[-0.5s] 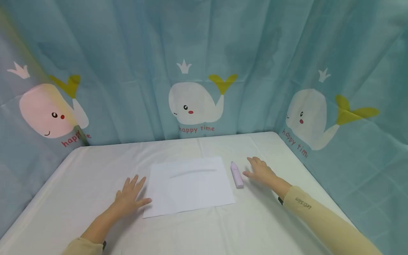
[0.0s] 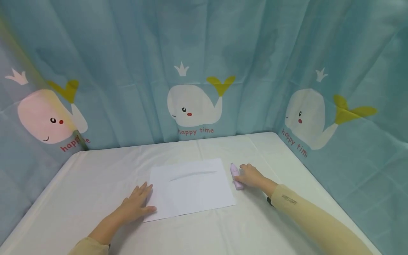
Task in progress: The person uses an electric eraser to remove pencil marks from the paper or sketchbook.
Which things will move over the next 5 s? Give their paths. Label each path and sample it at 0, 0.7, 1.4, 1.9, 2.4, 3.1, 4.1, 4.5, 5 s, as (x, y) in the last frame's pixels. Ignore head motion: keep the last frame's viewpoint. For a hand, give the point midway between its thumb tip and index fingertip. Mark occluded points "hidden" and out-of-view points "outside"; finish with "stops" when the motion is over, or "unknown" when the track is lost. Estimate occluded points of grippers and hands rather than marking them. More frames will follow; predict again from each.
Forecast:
lilac electric eraser: (237, 176) (234, 163) (233, 153) (234, 159) (229, 161) stops
right hand: (234, 174) (231, 166) (232, 154) (234, 154) (220, 160) (219, 166) stops

